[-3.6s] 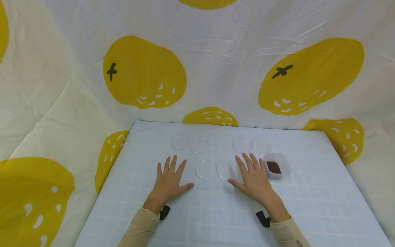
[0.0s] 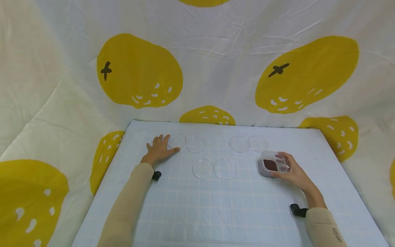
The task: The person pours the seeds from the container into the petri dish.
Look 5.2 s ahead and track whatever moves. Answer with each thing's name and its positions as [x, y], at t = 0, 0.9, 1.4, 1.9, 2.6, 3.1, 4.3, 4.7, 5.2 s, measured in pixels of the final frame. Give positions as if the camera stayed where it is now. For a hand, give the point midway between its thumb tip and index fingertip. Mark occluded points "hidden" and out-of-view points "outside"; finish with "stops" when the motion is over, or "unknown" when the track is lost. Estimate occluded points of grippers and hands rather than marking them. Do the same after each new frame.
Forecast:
clear plastic seed container: [272, 163] [265, 156] [257, 148] [242, 140] [221, 133] [208, 130] [188, 130] [185, 131] [184, 131]
right hand: [277, 163] [269, 155] [259, 148] [245, 140] [222, 132] [209, 130] [189, 129] [186, 130] [184, 129]

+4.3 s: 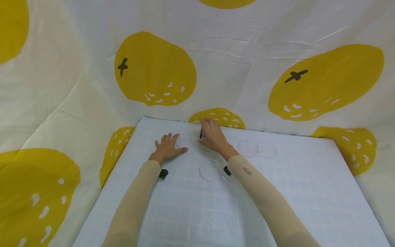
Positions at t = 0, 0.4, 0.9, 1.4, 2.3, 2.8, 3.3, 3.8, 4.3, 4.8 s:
clear plastic seed container: [199, 131] [196, 132] [195, 132] [193, 132] [192, 132] [192, 132] [193, 132] [197, 130] [204, 129] [214, 131]
right hand: [199, 130] [196, 131] [194, 130] [191, 130] [191, 129] [190, 128] [193, 128] [198, 128] [203, 128] [215, 130]

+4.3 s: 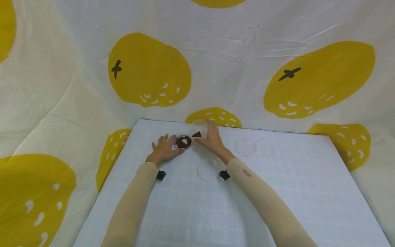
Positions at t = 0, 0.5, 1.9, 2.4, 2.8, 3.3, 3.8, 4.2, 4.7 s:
clear plastic seed container: [200, 129] [210, 131] [270, 143] [291, 148] [299, 155] stops
right hand: [199, 129] [211, 130] [277, 141] [300, 147] [307, 154] [304, 157] [306, 155] [305, 151] [299, 148]

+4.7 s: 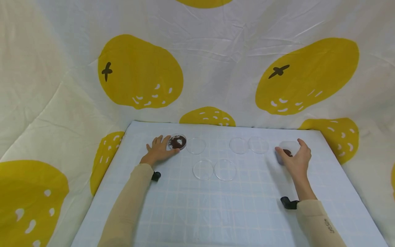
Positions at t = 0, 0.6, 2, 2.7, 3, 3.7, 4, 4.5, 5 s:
right hand: [291, 144] [261, 137] [204, 138] [198, 144] [197, 146] [198, 146] [196, 145] [193, 142] [190, 139]

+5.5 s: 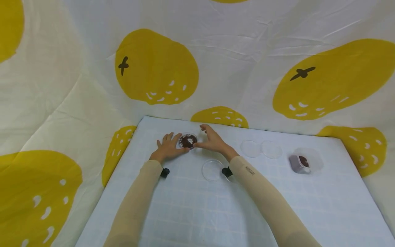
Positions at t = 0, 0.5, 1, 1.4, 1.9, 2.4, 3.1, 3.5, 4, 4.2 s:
clear petri dish lid: [198, 138] [192, 137] [188, 138] stops
right hand: [196, 135] [190, 135] [185, 137] [182, 138] [182, 140] [182, 141] [181, 140] [182, 141] [185, 138] [191, 137]

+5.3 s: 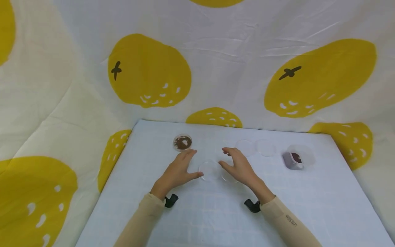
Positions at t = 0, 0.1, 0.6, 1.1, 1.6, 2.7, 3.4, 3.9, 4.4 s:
clear plastic seed container: [298, 158] [298, 158] [298, 158] [298, 158] [298, 158] [298, 156] [297, 155] [293, 153] [288, 150]
left hand: [199, 163] [201, 164] [217, 164] [234, 158] [243, 146] stops
right hand: [221, 157] [224, 158] [248, 160] [277, 159] [303, 157] [306, 158] [304, 158] [300, 156] [293, 153]

